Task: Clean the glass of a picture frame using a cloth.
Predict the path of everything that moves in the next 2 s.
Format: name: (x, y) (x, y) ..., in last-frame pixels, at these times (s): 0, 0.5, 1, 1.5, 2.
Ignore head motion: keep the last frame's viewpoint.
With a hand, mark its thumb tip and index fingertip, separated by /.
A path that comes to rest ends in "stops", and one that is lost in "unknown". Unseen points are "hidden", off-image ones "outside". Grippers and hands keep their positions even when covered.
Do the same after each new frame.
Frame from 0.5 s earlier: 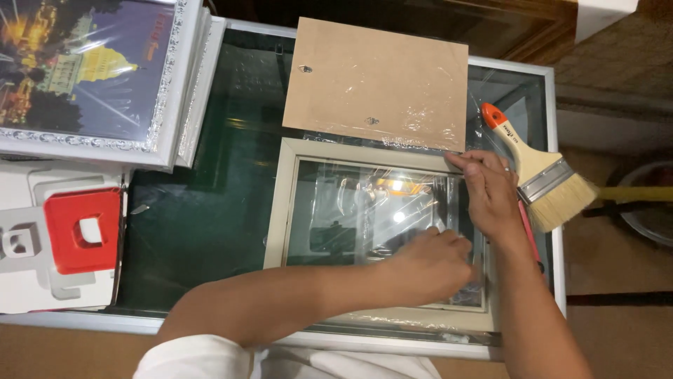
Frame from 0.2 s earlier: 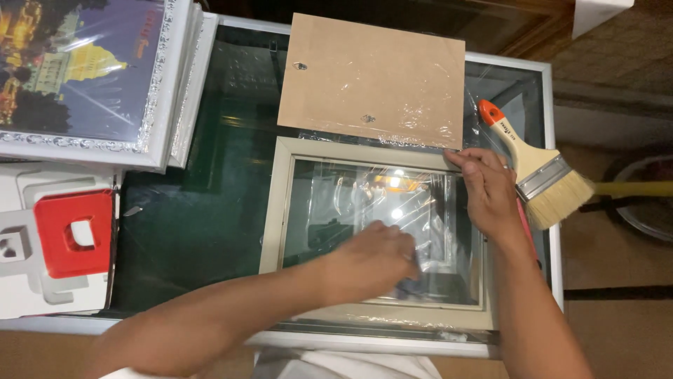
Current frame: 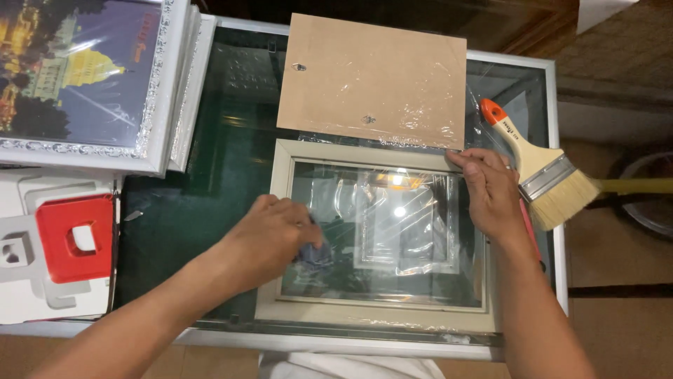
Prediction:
small blue-grey cloth: (313, 251) (323, 233) (331, 216) (330, 201) (329, 184)
left hand: (291, 243)/(314, 249) (460, 230)/(461, 231) (314, 207)/(329, 211) (466, 213)/(465, 213) (311, 186)/(325, 182)
right hand: (471, 163)/(446, 153) (497, 162)/(460, 147) (494, 161)/(459, 152) (515, 164)/(461, 147) (508, 162)/(461, 149)

